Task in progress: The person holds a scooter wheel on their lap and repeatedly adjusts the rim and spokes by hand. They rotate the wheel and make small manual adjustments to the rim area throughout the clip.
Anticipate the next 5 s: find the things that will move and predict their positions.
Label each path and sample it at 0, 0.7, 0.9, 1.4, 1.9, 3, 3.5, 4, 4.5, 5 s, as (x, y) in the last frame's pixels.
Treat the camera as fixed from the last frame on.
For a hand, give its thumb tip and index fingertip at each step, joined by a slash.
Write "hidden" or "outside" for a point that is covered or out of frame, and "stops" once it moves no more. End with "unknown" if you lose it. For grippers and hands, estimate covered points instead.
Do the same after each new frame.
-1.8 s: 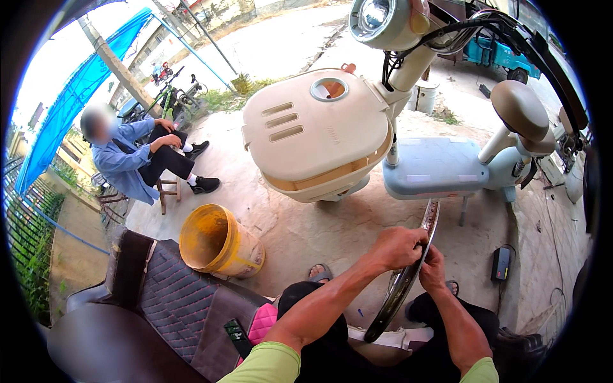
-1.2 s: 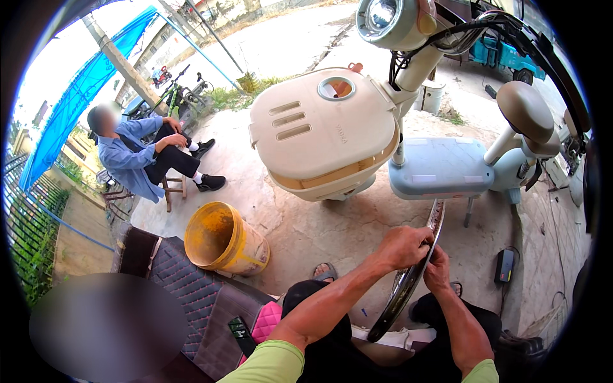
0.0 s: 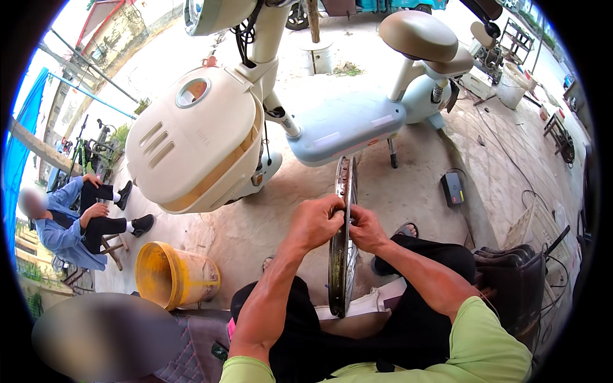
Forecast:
left hand: (343, 211)/(342, 204) (340, 211)/(340, 205) (341, 211)/(341, 205) (341, 210)/(340, 204) (341, 211)/(340, 206) (340, 212)/(339, 207) (339, 211)/(339, 205) (320, 190)/(321, 195) (314, 190)/(318, 205) (179, 222)/(231, 245)

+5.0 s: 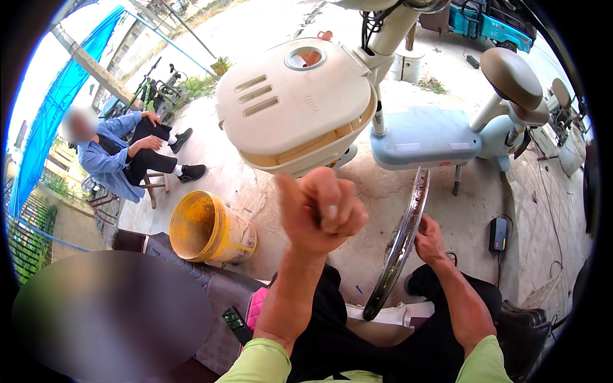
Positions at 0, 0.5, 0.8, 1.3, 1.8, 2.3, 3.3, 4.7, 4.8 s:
spoked metal wheel rim: (400, 245) (398, 248) (399, 248) (401, 246) (401, 245) (401, 234) (394, 239) (388, 234) (390, 234)
left hand: (281, 174)/(330, 215) (409, 214)/(396, 221) (407, 218)/(396, 222) (410, 218)/(399, 222) (414, 221)/(405, 226) (416, 234)/(410, 234) (400, 208)/(389, 214) (388, 199)/(379, 206) (389, 199)/(379, 206)
right hand: (406, 225)/(404, 223) (406, 221)/(402, 218) (410, 220)/(408, 215) (417, 205)/(420, 202) (418, 209)/(419, 204) (412, 228)/(414, 223) (394, 234)/(394, 231) (381, 226)/(382, 222) (382, 227)/(383, 222)

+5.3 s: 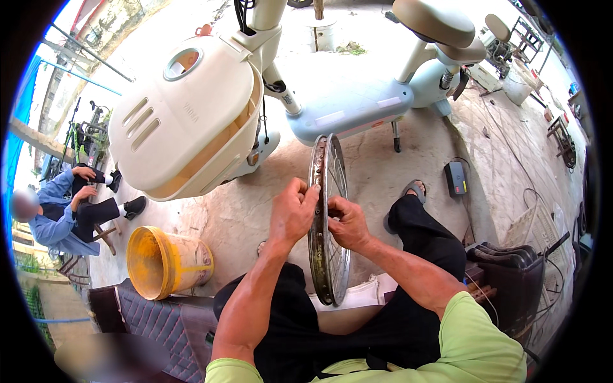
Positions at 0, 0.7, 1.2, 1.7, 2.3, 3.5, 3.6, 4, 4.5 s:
spoked metal wheel rim: (329, 220) (333, 220) (340, 218) (345, 218) (346, 219) (335, 218) stops

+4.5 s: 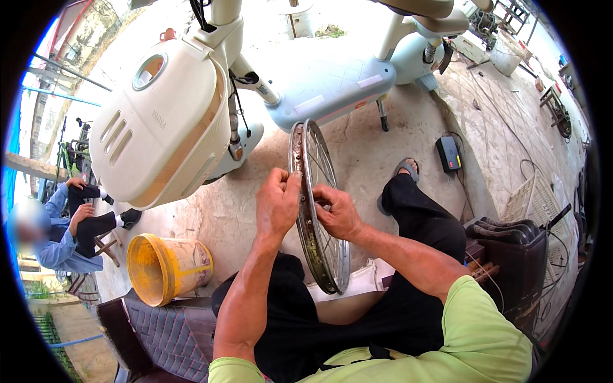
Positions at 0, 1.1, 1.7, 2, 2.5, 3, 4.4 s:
spoked metal wheel rim: (319, 208) (319, 208) (324, 209) (324, 208) (319, 211) (319, 213) (324, 232)
left hand: (297, 173)/(293, 183) (298, 172)/(294, 183) (303, 180)/(296, 179) (313, 200)/(313, 188) (314, 198)/(312, 193) (314, 198)/(311, 191) (313, 204)/(311, 197)
right hand: (308, 203)/(306, 197) (308, 203)/(305, 198) (313, 202)/(311, 203) (311, 200)/(306, 197) (313, 207)/(308, 194) (324, 206)/(321, 195) (421, 333)/(432, 333)

